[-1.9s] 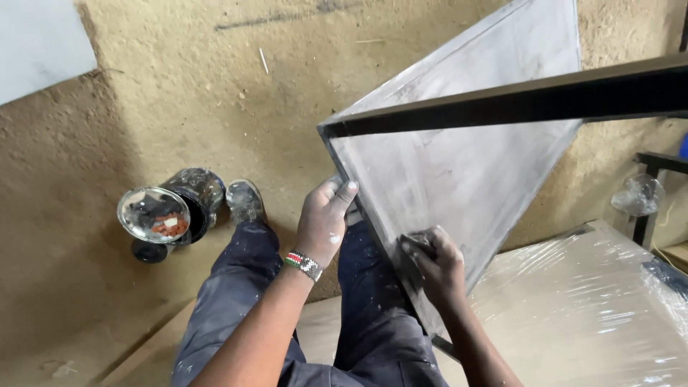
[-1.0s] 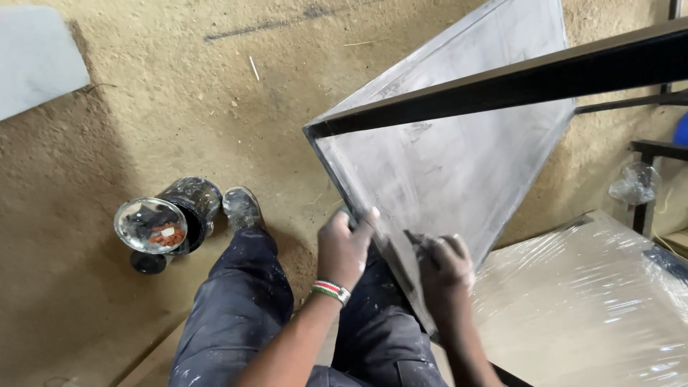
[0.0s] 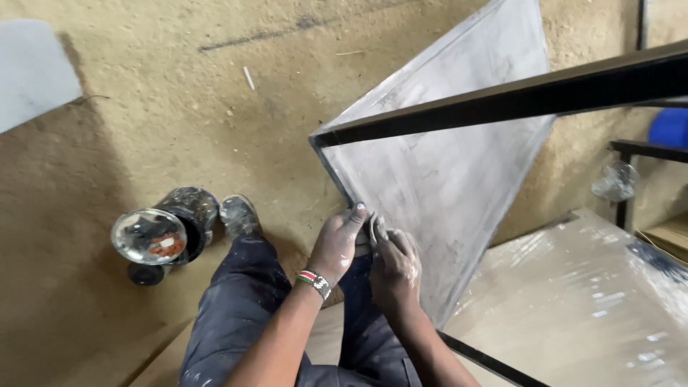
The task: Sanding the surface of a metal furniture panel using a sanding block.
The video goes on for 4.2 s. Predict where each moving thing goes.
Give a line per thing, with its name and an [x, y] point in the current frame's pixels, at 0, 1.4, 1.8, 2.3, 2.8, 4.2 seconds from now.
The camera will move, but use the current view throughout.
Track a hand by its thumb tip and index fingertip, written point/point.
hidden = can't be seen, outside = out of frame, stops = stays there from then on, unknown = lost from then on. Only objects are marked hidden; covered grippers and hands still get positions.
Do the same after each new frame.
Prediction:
dark gray sanding pad: [375, 230] [420, 251] [398, 209] [383, 216] [385, 219] [402, 240]
left hand: [362, 208]/[364, 233] [378, 232]/[369, 241] [377, 233]/[376, 233] [372, 230]/[371, 224] [358, 235]/[370, 223] [344, 182]/[351, 180]
right hand: [380, 253]/[371, 238] [430, 249]/[420, 234] [382, 212]/[395, 220] [367, 216]/[378, 228] [376, 219]/[380, 224] [381, 240]/[390, 244]

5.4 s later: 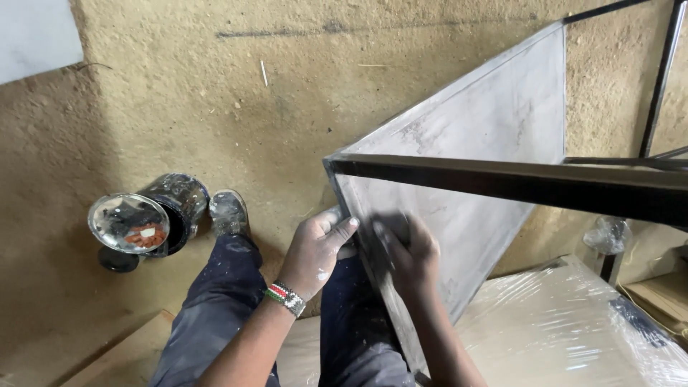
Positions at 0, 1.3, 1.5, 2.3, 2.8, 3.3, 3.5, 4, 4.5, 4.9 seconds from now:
dark gray sanding pad: [391, 230] [392, 240] [391, 233] [404, 279] [384, 288] [392, 299] [369, 241] [380, 260] [408, 300] [404, 271]
left hand: [353, 224]/[358, 225] [351, 215]/[355, 222] [350, 216]/[351, 220] [353, 222]/[345, 251] [338, 223]/[355, 242] [340, 229]/[351, 258] [339, 237]/[341, 260] [329, 250]/[352, 232] [350, 218]/[330, 251] [347, 216]/[335, 247]
right hand: [381, 233]/[380, 220] [378, 231]/[389, 240] [376, 233]/[392, 234] [394, 273]/[397, 273] [353, 289]/[391, 275] [370, 327]/[393, 283] [338, 243]/[358, 210] [351, 274]/[357, 225] [406, 289]/[394, 292] [378, 270]/[379, 240]

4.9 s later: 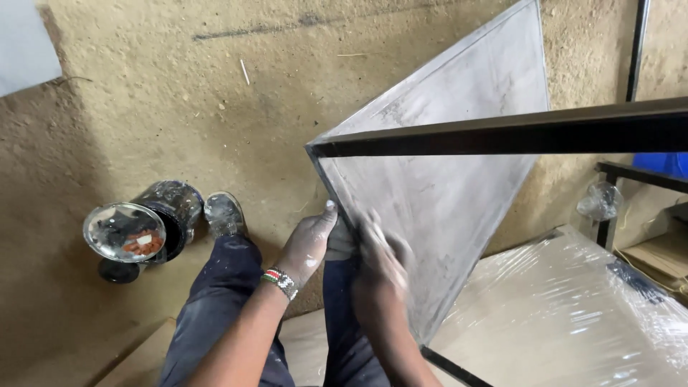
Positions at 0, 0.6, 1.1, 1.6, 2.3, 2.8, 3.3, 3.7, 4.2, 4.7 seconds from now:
dark gray sanding pad: [388, 247] [409, 262] [396, 236] [394, 247] [384, 229] [404, 260] [403, 273] [425, 231] [434, 252] [378, 198]
left hand: [329, 207]/[323, 240] [355, 195]/[338, 227] [352, 201]/[357, 219] [350, 188]/[351, 211] [350, 201]/[343, 221] [352, 202]/[351, 213] [351, 202]/[348, 219] [326, 159]/[318, 187] [372, 188]/[343, 209] [343, 164]/[343, 167]
right hand: [363, 251]/[358, 221] [401, 263]/[405, 259] [375, 236]/[387, 231] [374, 250]/[386, 253] [384, 231]/[386, 220] [397, 260]/[404, 263] [391, 275]/[401, 262] [419, 221]/[425, 211] [424, 257]/[434, 240] [344, 203]/[366, 166]

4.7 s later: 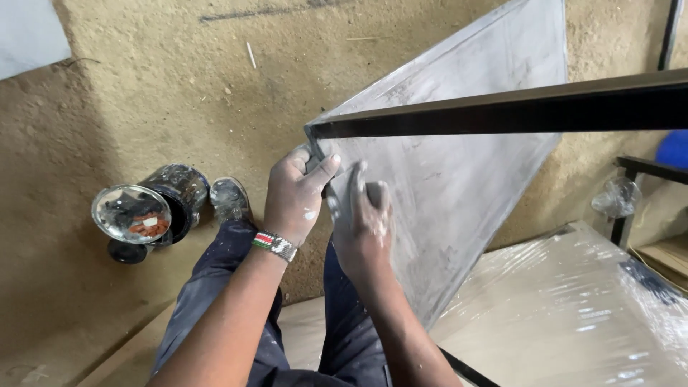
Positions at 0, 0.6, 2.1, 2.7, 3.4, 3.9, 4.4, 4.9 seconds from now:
dark gray sanding pad: [372, 196] [393, 269] [425, 244] [377, 209] [366, 201] [380, 223] [394, 241] [416, 240]
left hand: [334, 160]/[335, 163] [337, 183]/[349, 198] [353, 170]/[334, 196] [347, 184]/[338, 199] [347, 191]/[325, 215] [336, 176]/[316, 209] [344, 203]/[328, 232] [357, 247]/[348, 245]
right hand: [337, 200]/[359, 162] [369, 274]/[387, 245] [434, 212]/[407, 223] [359, 208]/[379, 216] [353, 201]/[374, 215] [360, 223]/[375, 227] [386, 241]/[386, 231] [413, 241]/[423, 249]

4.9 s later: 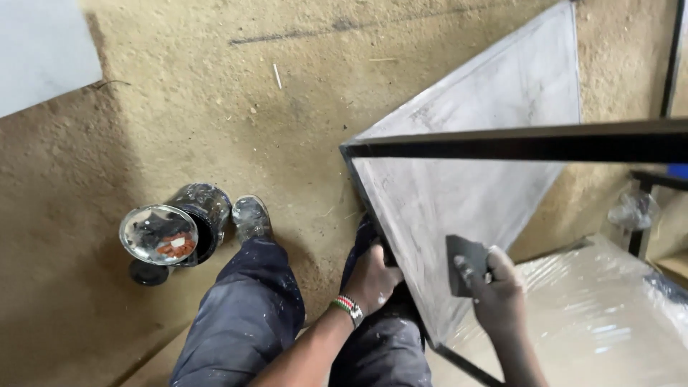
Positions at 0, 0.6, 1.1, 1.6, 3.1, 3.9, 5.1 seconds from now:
dark gray sanding pad: [466, 264] [398, 283] [386, 265] [375, 266] [343, 232] stops
left hand: [404, 269]/[391, 267] [352, 226]/[356, 224] [345, 221]/[347, 220] [330, 214]/[327, 213] [321, 181]/[315, 175] [317, 194]/[330, 184] [316, 190]/[333, 175]
right hand: [462, 266]/[472, 273] [396, 282]/[400, 279] [388, 266]/[386, 256] [373, 267]/[377, 248] [341, 237]/[343, 226] [336, 237]/[338, 226] [338, 243]/[340, 229]

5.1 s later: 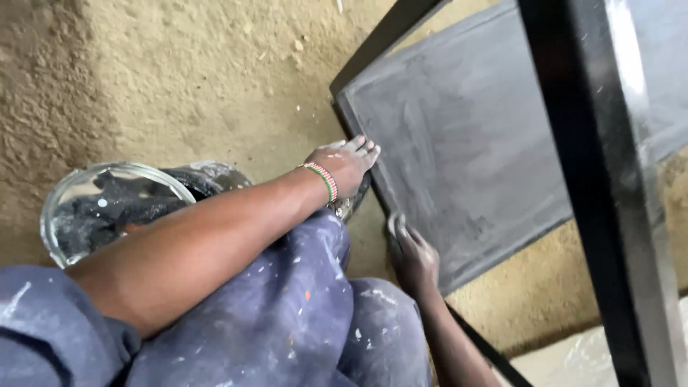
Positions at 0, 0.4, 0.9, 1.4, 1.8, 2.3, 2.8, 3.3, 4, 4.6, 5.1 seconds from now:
dark gray sanding pad: [397, 228] [394, 227] [374, 182] [393, 221] [416, 212] [407, 213] [400, 192] [409, 212] [411, 208] [409, 201] [399, 183]
left hand: [357, 167]/[377, 148] [358, 171]/[378, 157] [355, 170]/[376, 152] [357, 163]/[372, 148] [355, 163]/[375, 150] [355, 170]/[377, 150] [359, 181]/[377, 154] [358, 183]/[376, 147] [357, 183]/[378, 149] [353, 180]/[378, 152] [370, 163]/[374, 157]
right hand: [390, 241]/[393, 218] [389, 240]/[392, 221] [360, 194]/[364, 173] [389, 232]/[393, 210] [409, 208]/[415, 205] [399, 207]/[406, 214] [392, 190]/[397, 193] [402, 212]/[405, 212] [403, 207]/[405, 205] [395, 200]/[399, 199] [387, 183]/[395, 184]

